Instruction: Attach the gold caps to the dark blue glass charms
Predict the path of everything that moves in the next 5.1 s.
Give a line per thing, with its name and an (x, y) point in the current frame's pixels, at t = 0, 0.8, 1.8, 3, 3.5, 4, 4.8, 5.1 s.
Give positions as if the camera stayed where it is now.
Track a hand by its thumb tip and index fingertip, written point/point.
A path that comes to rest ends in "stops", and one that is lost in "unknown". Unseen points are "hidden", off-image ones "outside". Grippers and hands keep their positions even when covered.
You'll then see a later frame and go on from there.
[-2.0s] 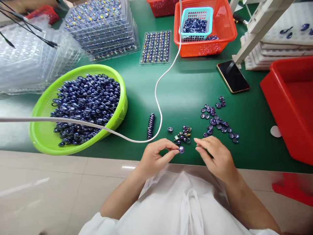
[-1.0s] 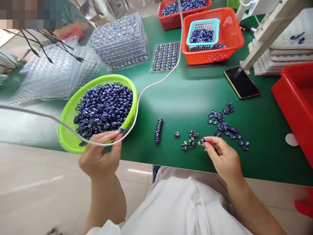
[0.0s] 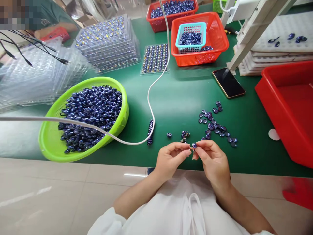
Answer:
dark blue glass charm with loop: (193, 147) hidden (192, 159) (188, 155) (188, 152) (188, 151) stops
small round dark cap: (169, 135) (169, 135) hidden (184, 147) (187, 151) (188, 151) (186, 147) hidden
left hand: (191, 151)/(189, 148) (194, 163)/(189, 152) (167, 137)/(171, 135) (187, 151)/(185, 144) (190, 156)/(188, 149) (189, 155)/(189, 148) (187, 147)/(187, 143) (187, 148)/(188, 146)
right hand: (197, 148)/(197, 145) (196, 163)/(188, 160) (196, 157)/(197, 161) (192, 158)/(190, 157) (192, 149)/(192, 153) (191, 149)/(192, 152) (195, 149)/(193, 148) (193, 158)/(190, 154)

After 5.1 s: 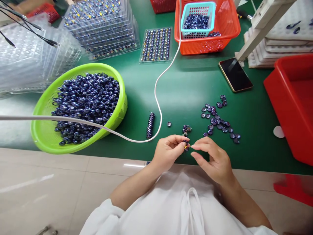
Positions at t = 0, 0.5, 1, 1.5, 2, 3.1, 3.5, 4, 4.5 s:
dark blue glass charm with loop: (187, 146) (191, 146) (193, 146) (192, 146) (193, 148) (193, 151) (192, 151) (195, 151) (195, 151)
left hand: (189, 144)/(189, 141) (191, 145)/(196, 141) (193, 147)/(196, 144) (193, 143)/(194, 142) (194, 148)/(195, 147) (192, 148)/(197, 144) (191, 148)/(197, 144) (192, 149)/(197, 142) (191, 150)/(196, 149)
right hand: (194, 154)/(192, 149) (196, 147)/(196, 148) (195, 145)/(196, 148) (198, 154)/(188, 152) (197, 155)/(189, 155) (200, 151)/(194, 147) (200, 150)/(194, 147) (198, 148)/(196, 148) (197, 149)/(195, 150)

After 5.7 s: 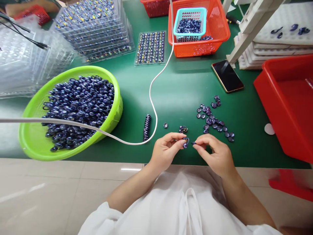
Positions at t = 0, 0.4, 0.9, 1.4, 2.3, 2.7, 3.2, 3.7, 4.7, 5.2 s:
dark blue glass charm with loop: (186, 142) (188, 144) (192, 145) (190, 153) (193, 146) (191, 153) (189, 153) (189, 156) (181, 155) (137, 150)
left hand: (187, 141)/(186, 138) (188, 143)/(189, 139) (190, 147)/(193, 142) (187, 150)/(193, 149) (191, 150)/(190, 148) (193, 151)/(188, 151) (193, 149)/(186, 151) (191, 152)/(187, 153) (188, 166)/(187, 148) (135, 147)/(134, 144)
right hand: (197, 144)/(197, 146) (191, 144)/(192, 141) (192, 144)/(192, 138) (191, 150)/(190, 146) (194, 147)/(190, 142) (193, 150)/(189, 145) (192, 150)/(189, 146) (190, 155)/(185, 148) (184, 158)/(176, 154) (177, 154)/(168, 149)

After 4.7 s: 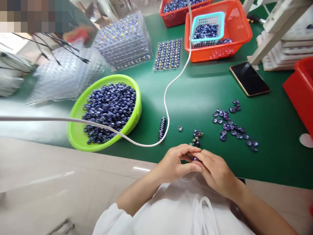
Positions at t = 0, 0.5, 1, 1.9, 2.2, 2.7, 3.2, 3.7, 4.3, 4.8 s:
dark blue glass charm with loop: (195, 159) (154, 150) hidden hidden hidden hidden hidden hidden hidden hidden
dark blue glass charm with gold tab: hidden (195, 135) (194, 137) (208, 141) (213, 140) (210, 150) (207, 151) (209, 149) (213, 146) (211, 148)
left hand: (202, 170)/(202, 153) (152, 147)/(151, 144) (138, 120)/(128, 110) (206, 147)/(210, 144) (203, 143)/(208, 141) (205, 148)/(210, 148) (204, 151)/(210, 151) (206, 148)/(210, 148) (210, 149)/(210, 146) (205, 148)/(208, 149)
right hand: (198, 163)/(190, 157) (191, 157)/(182, 152) (201, 138)/(195, 135) (213, 144)/(212, 142) (219, 143)/(218, 142) (215, 151)/(213, 148) (215, 150)/(211, 147) (214, 149)/(211, 146) (218, 147)/(215, 147) (216, 149)/(214, 150)

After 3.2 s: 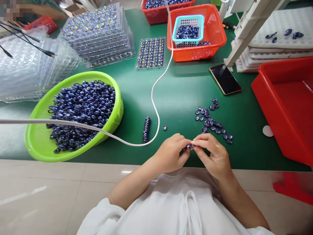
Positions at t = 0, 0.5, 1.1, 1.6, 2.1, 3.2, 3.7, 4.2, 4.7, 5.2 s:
dark blue glass charm with gold tab: (190, 148) (191, 146) (194, 142) (193, 145) (192, 145) (192, 151) (190, 155) (201, 144) (199, 147) (198, 162)
left hand: (187, 148)/(193, 147) (189, 145)/(192, 144) (192, 146)/(192, 143) (188, 146)/(191, 146) (192, 148)/(194, 144) (193, 149)/(193, 148) (187, 140)/(189, 136) (195, 152)/(199, 143) (198, 154)/(195, 150) (193, 159)/(191, 155)
right hand: (197, 147)/(193, 144) (196, 145)/(193, 143) (199, 143)/(197, 144) (198, 145)/(196, 147) (197, 146)/(194, 146) (198, 151)/(194, 148) (198, 153)/(192, 151) (202, 146)/(202, 147) (200, 148)/(199, 149) (201, 159)/(199, 155)

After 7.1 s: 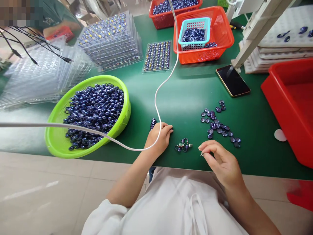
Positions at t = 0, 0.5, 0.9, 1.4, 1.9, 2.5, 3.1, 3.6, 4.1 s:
dark blue glass charm with gold tab: (202, 154) (195, 154) (198, 151) (197, 149) (195, 149) (196, 152) (195, 151) (194, 151) (193, 153)
small round dark cap: (172, 129) (193, 145) (192, 147) (194, 149) (194, 149) (195, 151) (195, 150) stops
left hand: (172, 131)/(174, 129) (197, 149)/(197, 142) (196, 153)/(197, 144) (196, 154)/(197, 146) (196, 153)/(197, 145) (195, 155)/(198, 147) (195, 154)/(197, 148) (195, 149)/(194, 146) (196, 151)/(195, 149)
right hand: (205, 153)/(204, 156) (199, 156)/(196, 155) (203, 152)/(202, 153) (202, 149)/(202, 149) (201, 148)/(201, 151) (200, 151)/(201, 155) (199, 150)/(199, 154) (200, 150)/(199, 150) (198, 158)/(196, 156)

